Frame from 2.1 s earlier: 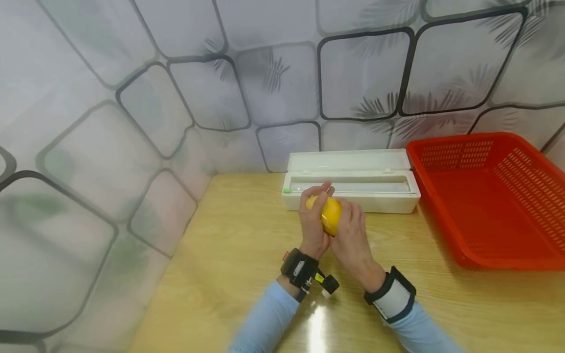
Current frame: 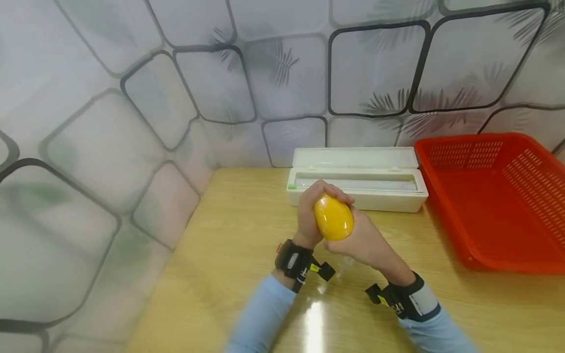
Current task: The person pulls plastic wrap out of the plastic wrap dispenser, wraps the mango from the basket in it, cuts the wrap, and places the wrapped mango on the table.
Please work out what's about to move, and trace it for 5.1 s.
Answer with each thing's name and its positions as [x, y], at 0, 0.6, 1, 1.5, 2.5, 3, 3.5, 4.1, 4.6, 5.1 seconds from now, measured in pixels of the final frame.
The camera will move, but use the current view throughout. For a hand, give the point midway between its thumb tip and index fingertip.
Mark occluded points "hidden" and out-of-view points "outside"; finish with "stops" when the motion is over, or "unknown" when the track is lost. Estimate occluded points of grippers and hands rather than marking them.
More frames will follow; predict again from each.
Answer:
yellow mango in plastic wrap: [333, 217] [336, 211] [334, 207] [334, 208] [326, 210] [308, 199] [304, 197] [335, 207] [349, 224] [352, 219]
left hand: [330, 192] [325, 183] [324, 176] [330, 181] [316, 184] [297, 177] [290, 176] [329, 184] [361, 220] [349, 219]
right hand: [326, 229] [330, 224] [328, 219] [332, 217] [327, 215] [334, 225] [335, 218] [339, 205] [350, 221] [350, 215]

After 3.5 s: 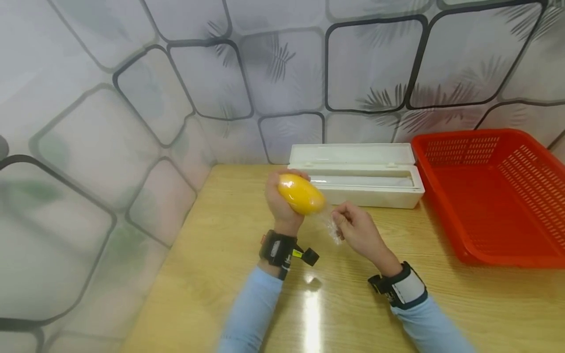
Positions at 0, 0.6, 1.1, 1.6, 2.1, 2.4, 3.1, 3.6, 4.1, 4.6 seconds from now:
yellow mango in plastic wrap: [301, 194] [332, 204] [346, 221] [349, 216] [356, 215] [357, 212] [359, 215] [366, 219] [370, 213] [372, 213]
left hand: [287, 174] [325, 181] [358, 217] [346, 216] [352, 221] [352, 220] [360, 217] [361, 216] [362, 220] [366, 216]
right hand: [332, 215] [336, 202] [347, 217] [347, 212] [352, 209] [349, 198] [362, 190] [371, 196] [375, 187] [374, 192]

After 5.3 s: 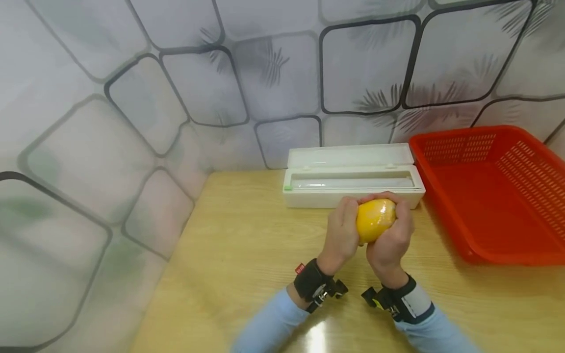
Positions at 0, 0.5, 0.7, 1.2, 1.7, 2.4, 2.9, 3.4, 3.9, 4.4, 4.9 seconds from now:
yellow mango in plastic wrap: [374, 219] [377, 221] [377, 221] [378, 222] [376, 222] [373, 215] [358, 215] [358, 223] [359, 209] [351, 210] [352, 223]
left hand: [360, 203] [359, 207] [359, 205] [361, 211] [359, 214] [352, 198] [341, 198] [346, 206] [352, 206] [338, 210] [341, 224]
right hand: [385, 197] [390, 202] [389, 201] [388, 203] [388, 206] [390, 199] [371, 193] [370, 204] [376, 190] [359, 205] [359, 226]

